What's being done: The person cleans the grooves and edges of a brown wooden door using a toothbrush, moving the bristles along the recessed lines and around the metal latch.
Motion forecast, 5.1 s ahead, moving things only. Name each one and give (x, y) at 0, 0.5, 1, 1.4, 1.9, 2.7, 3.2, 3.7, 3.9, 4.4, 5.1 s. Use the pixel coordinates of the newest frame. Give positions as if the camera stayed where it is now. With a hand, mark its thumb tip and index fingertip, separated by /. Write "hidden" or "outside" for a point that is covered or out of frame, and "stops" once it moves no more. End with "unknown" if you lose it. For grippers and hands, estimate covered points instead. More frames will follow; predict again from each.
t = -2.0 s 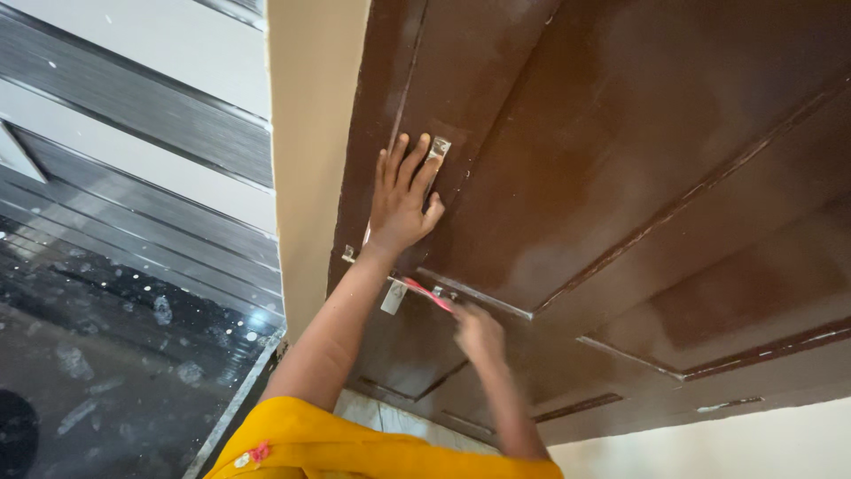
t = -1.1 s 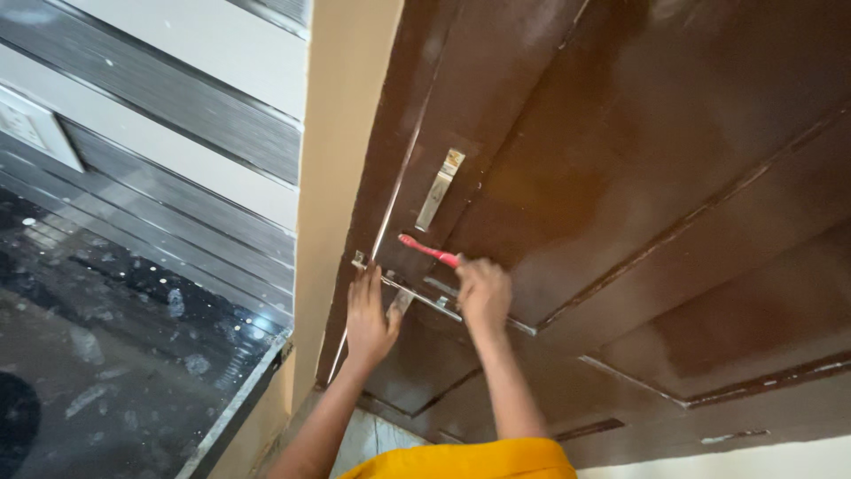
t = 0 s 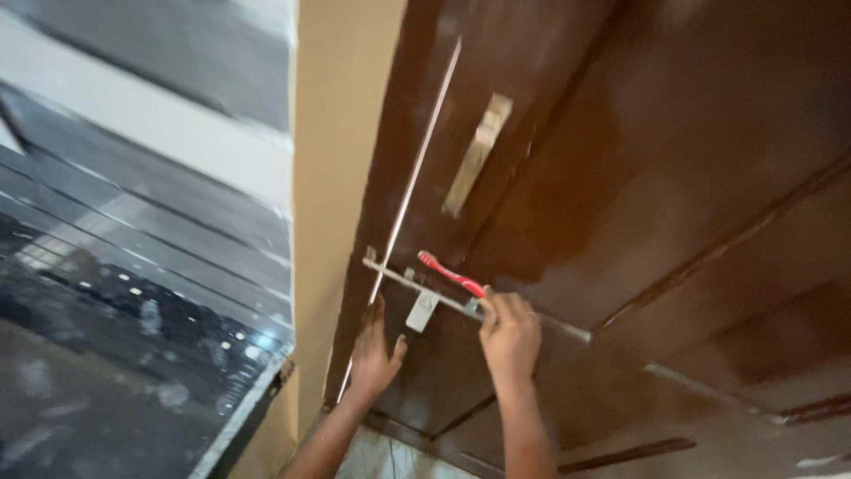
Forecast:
red toothbrush: (461, 281) (533, 280) (524, 293) (519, 279) (522, 284) (536, 270) (467, 265) (447, 254) (453, 229) (553, 299) (568, 305)
metal sliding bolt with flat handle: (428, 293) (428, 293) (428, 293) (428, 293) (475, 289) (475, 278) stops
left hand: (403, 339)/(376, 300) (429, 290)/(406, 247) (439, 267)/(417, 220) (459, 255)/(447, 221) (487, 236)/(465, 221) (452, 256)/(441, 238) (459, 253)/(439, 238) (448, 261)/(428, 238) (446, 264)/(424, 239) (453, 266)/(432, 236) (464, 268)/(451, 231)
right hand: (486, 301)/(488, 292) (537, 303)/(545, 293) (530, 316)/(537, 304) (527, 301)/(534, 294) (531, 306)/(537, 300) (542, 285)/(554, 292) (494, 282)/(503, 283) (465, 265)/(477, 270) (466, 247)/(482, 257) (548, 310)/(556, 313) (548, 321)/(550, 322)

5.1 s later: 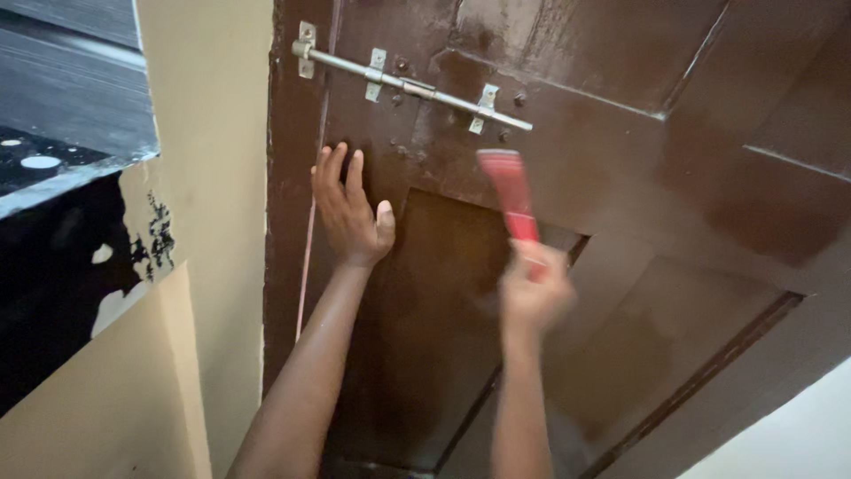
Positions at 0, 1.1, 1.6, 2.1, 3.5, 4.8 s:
red toothbrush: (519, 217) (482, 227) (587, 231) (501, 241) (497, 184) (644, 286)
left hand: (385, 199)/(356, 152) (384, 193)/(354, 147) (428, 201)/(414, 152) (441, 189)/(439, 145) (412, 217)/(419, 194) (406, 235)/(403, 222)
right hand: (506, 247)/(508, 251) (488, 252)/(487, 256) (575, 250)/(570, 266) (510, 266)/(522, 276) (499, 189)/(494, 176) (663, 294)/(653, 273)

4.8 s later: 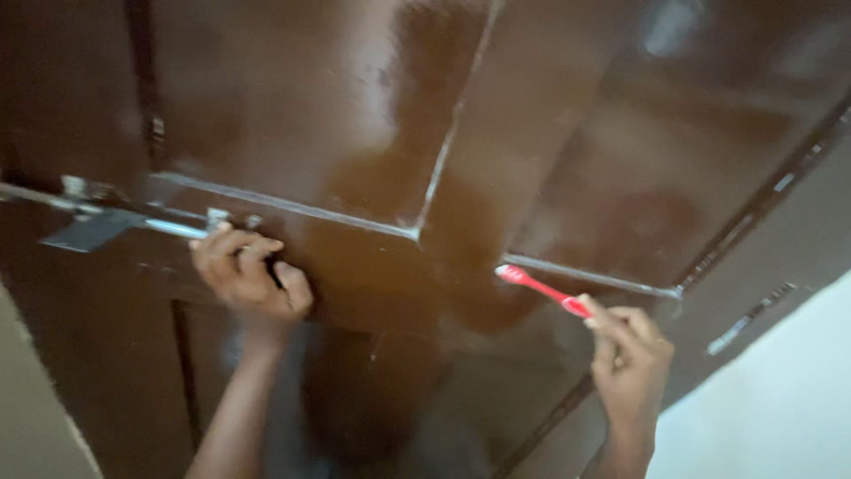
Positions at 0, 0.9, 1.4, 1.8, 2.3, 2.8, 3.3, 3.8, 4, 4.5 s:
red toothbrush: (566, 302) (576, 271) (597, 277) (689, 318) (692, 333) (491, 326) (487, 295) (568, 329) (462, 346) (619, 362)
left hand: (281, 266)/(276, 251) (445, 268)/(428, 227) (443, 265)/(422, 227) (434, 260)/(415, 222) (430, 265)/(415, 226) (431, 273)/(422, 225) (431, 267)/(435, 213) (432, 272)/(434, 215) (436, 279)/(435, 219) (427, 278)/(421, 228)
right hand: (589, 310)/(575, 288) (631, 265)/(634, 292) (647, 280)/(653, 305) (737, 342)/(731, 367) (707, 368)/(700, 362) (499, 343)/(503, 345) (481, 310)/(486, 316) (547, 340)/(547, 341) (465, 367)/(472, 357) (592, 380)/(586, 379)

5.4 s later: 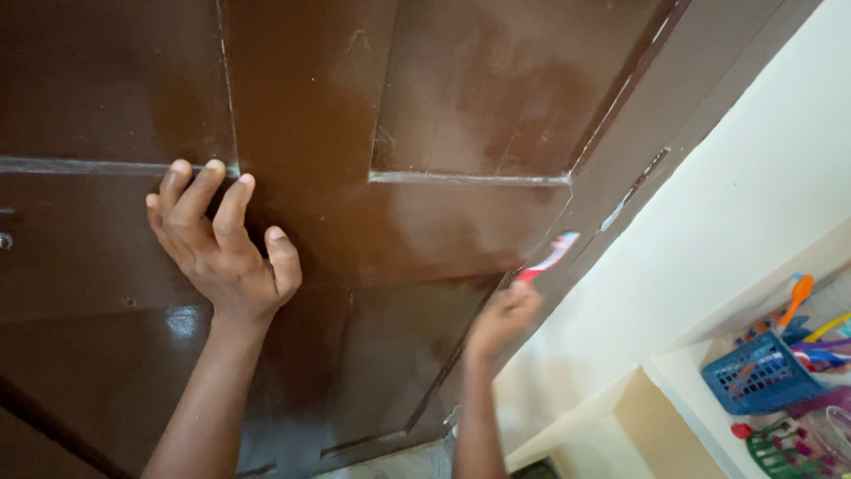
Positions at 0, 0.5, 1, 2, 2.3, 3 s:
red toothbrush: (532, 273) (402, 317) (412, 244) (542, 250) (630, 227) (517, 250)
left hand: (271, 226)/(245, 180) (277, 226)/(254, 182) (275, 223)/(257, 181) (281, 216)/(246, 161) (273, 218)/(237, 160) (275, 219)/(238, 167)
right hand: (513, 288)/(511, 286) (426, 323)/(431, 325) (392, 275)/(399, 270) (537, 263)/(540, 260) (610, 248)/(612, 244) (506, 264)/(507, 275)

